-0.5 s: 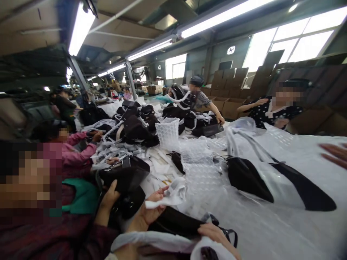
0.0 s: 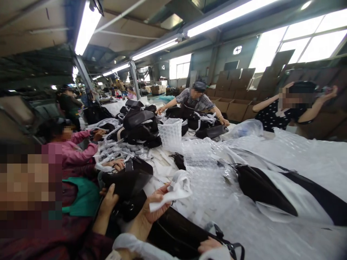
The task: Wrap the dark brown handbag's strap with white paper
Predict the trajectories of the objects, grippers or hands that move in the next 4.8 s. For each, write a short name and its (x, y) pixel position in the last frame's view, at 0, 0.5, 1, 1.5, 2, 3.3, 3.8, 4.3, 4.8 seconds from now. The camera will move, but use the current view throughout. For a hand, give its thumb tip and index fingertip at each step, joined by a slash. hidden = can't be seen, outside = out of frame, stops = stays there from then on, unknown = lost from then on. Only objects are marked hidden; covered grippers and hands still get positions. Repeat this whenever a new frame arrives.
dark brown handbag with open zipper: (182, 226) (182, 214) stops
coiled strap in white paper: (181, 186) (182, 197) (184, 208) (200, 206) (199, 208) (163, 200) (164, 199) (176, 206) (176, 212)
white paper strip: (163, 201) (167, 214) (173, 232) (181, 230) (181, 230) hidden (197, 214) (181, 211) (177, 252)

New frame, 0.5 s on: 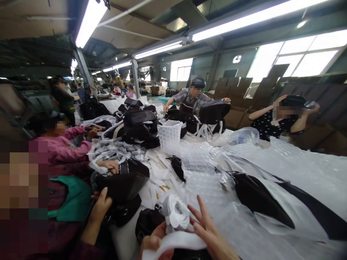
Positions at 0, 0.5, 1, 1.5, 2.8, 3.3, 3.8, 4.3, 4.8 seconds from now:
coiled strap in white paper: (181, 205) (182, 216) (199, 216) (198, 217) (160, 206) (161, 206) (175, 214) (174, 221) (176, 235)
white paper strip: (166, 224) (173, 247) (183, 245) (183, 245) hidden (199, 227) (181, 221) outside outside
right hand: (200, 218)/(200, 196) (187, 213)/(186, 203) (204, 214)/(202, 209) (203, 216)/(202, 209) (178, 258)/(172, 259) (202, 222)/(199, 226) (186, 229)/(182, 227) (182, 238)/(178, 243) (194, 255)/outside

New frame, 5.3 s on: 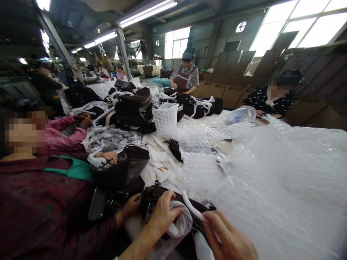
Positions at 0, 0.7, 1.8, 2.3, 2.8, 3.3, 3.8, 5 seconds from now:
coiled strap in white paper: (179, 219) hidden hidden hidden hidden hidden hidden (172, 201)
white paper strip: (195, 211) (190, 220) (189, 207) (194, 214) (199, 216) (201, 223) (195, 221) (202, 220)
left hand: (182, 210)/(179, 202) (191, 220)/(198, 215) (194, 221)/(193, 225) (197, 227)/(193, 194) (200, 221)/(199, 204) (201, 228)/(208, 225) (201, 230)/(197, 218) (171, 193)/(172, 190)
right hand: (204, 223)/(201, 220) (198, 222)/(190, 221) (198, 222)/(195, 208) (199, 224)/(196, 213) (206, 219)/(204, 208) (207, 217)/(200, 213) (200, 231)/(198, 217) (203, 225)/(203, 213)

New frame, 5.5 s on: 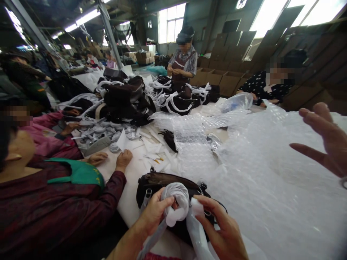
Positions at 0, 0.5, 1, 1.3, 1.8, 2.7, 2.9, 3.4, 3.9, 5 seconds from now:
white paper strip: (197, 207) (181, 208) (197, 201) (191, 208) (181, 212) (187, 210) (187, 210) (183, 208) (180, 209) hidden
right hand: (197, 212)/(196, 201) (187, 215)/(179, 207) (201, 206)/(200, 197) (193, 213)/(195, 202) (186, 218)/(178, 212) (185, 208)/(182, 203) (184, 209)/(184, 200) (187, 207)/(184, 199) (181, 218)/(177, 203) (180, 214)/(178, 207)

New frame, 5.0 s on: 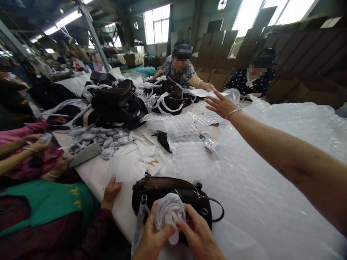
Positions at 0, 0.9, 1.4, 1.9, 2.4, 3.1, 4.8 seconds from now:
coiled strap in white paper: (170, 213) (174, 228) (170, 248) outside outside (175, 257) (168, 257)
left hand: (174, 223)/(167, 201) (178, 234)/(176, 215) outside/(177, 234) outside/(182, 245) outside/(182, 257) outside/(178, 240) unknown
right hand: (177, 220)/(174, 213) (180, 228)/(174, 223) (180, 251)/(168, 241) outside outside (185, 253)/(179, 251) outside/(186, 256)

